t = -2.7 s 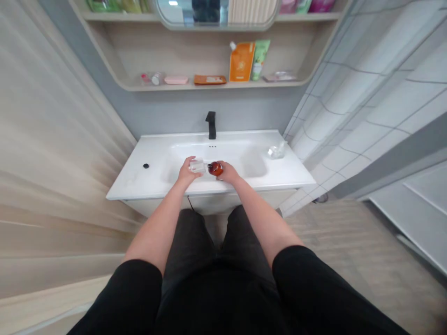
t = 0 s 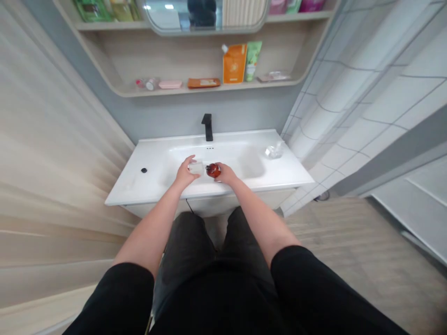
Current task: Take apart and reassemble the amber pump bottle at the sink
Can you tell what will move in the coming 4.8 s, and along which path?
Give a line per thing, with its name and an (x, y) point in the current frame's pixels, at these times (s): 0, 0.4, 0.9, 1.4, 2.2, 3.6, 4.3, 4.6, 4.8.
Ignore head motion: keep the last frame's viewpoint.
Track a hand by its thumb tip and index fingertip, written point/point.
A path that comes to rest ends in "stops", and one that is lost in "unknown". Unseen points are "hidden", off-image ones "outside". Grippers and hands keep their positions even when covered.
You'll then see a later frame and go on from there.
small clear bottle: (196, 168) (196, 167) (197, 165) (197, 163) (199, 159) (203, 155) (206, 152) stops
left hand: (200, 175)/(196, 156) (200, 174)/(197, 155) (201, 172)/(198, 153) (200, 171)/(199, 151) (200, 168)/(201, 148) (202, 163)/(208, 141) (203, 161)/(211, 140) (203, 160)/(213, 140) (204, 160)/(215, 139)

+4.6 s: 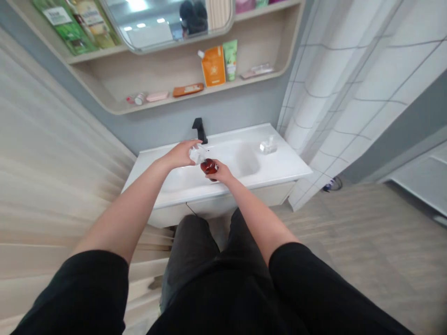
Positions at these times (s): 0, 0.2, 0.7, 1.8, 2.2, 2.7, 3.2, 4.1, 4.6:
amber bottle: (209, 167) (209, 167) (209, 168) (210, 167) (211, 166) (211, 166) (210, 168) (269, 155) (288, 155)
small clear bottle: (197, 154) (198, 154) (201, 153) (207, 151) (208, 150) (208, 149) (192, 161) (184, 173) (184, 172)
left hand: (195, 164)/(202, 143) (196, 163)/(205, 142) (198, 161)/(209, 142) (203, 156)/(216, 141) (206, 156)/(217, 140) (205, 156)/(218, 140) (199, 168)/(191, 154) (189, 178)/(180, 173) (191, 178)/(181, 172)
right hand: (206, 177)/(208, 161) (206, 177)/(208, 161) (205, 176)/(208, 160) (205, 174)/(209, 158) (205, 173)/(210, 157) (206, 173)/(211, 157) (205, 176)/(208, 162) (260, 160)/(271, 150) (283, 157)/(299, 149)

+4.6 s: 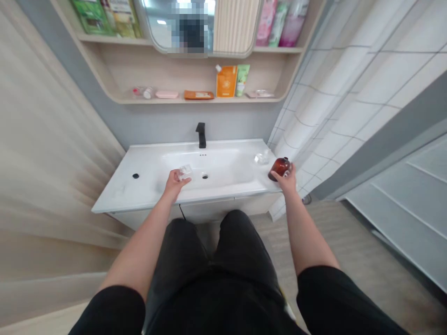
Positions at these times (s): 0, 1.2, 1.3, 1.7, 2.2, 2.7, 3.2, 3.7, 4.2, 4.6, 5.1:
small clear bottle: (184, 172) (200, 176) stops
white pump head: (120, 191) (115, 186) (108, 188) (121, 187) (183, 171) (191, 174) stops
left hand: (190, 179)/(180, 173) (129, 181)/(125, 178) (117, 186)/(111, 185) (127, 187)/(124, 185) (182, 175)/(186, 169) (197, 175)/(197, 168) stops
right hand: (276, 169)/(289, 165) (199, 184)/(202, 174) (199, 183)/(202, 174) (198, 184)/(201, 174) (198, 187)/(199, 174) (197, 186)/(199, 173) stops

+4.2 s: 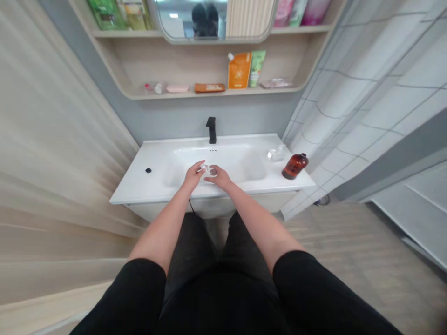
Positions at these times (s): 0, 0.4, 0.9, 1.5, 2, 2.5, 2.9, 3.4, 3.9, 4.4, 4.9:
small clear bottle: (210, 172) (210, 172) (210, 171) (210, 172) (210, 171) (211, 171) (211, 171) (211, 170) (211, 172) (207, 172) (145, 155)
white pump head: (203, 167) (204, 168) (204, 167) (204, 168) (204, 167) (203, 166) (203, 166) (203, 167) (203, 167) (201, 169) (139, 148)
left hand: (207, 168)/(206, 161) (206, 169)/(206, 162) (204, 169)/(207, 162) (205, 170)/(206, 162) (205, 170)/(206, 163) (205, 169)/(203, 160) (206, 169)/(202, 159) (207, 170)/(201, 159) (208, 169)/(204, 162) (212, 175)/(204, 164) (150, 152)/(142, 152)

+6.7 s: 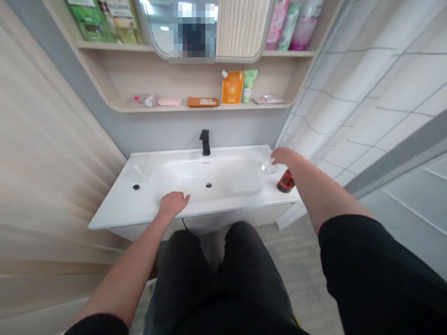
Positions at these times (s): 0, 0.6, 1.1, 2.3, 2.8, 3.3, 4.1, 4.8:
small clear bottle: (269, 167) (212, 193) (202, 191) (202, 191) (202, 191) (203, 190) (203, 191) (203, 197)
white pump head: (274, 160) (223, 184) (212, 198) (211, 197) (211, 197) (211, 198) (210, 197) (197, 186)
left hand: (189, 196)/(183, 203) (214, 207)/(209, 183) (208, 199)/(200, 185) (211, 195)/(204, 187) (209, 196)/(203, 186) (209, 195)/(203, 186) (209, 195)/(201, 187) (203, 187)/(201, 179)
right hand: (269, 160)/(273, 158) (224, 188)/(224, 185) (209, 203)/(207, 184) (203, 205)/(205, 192) stops

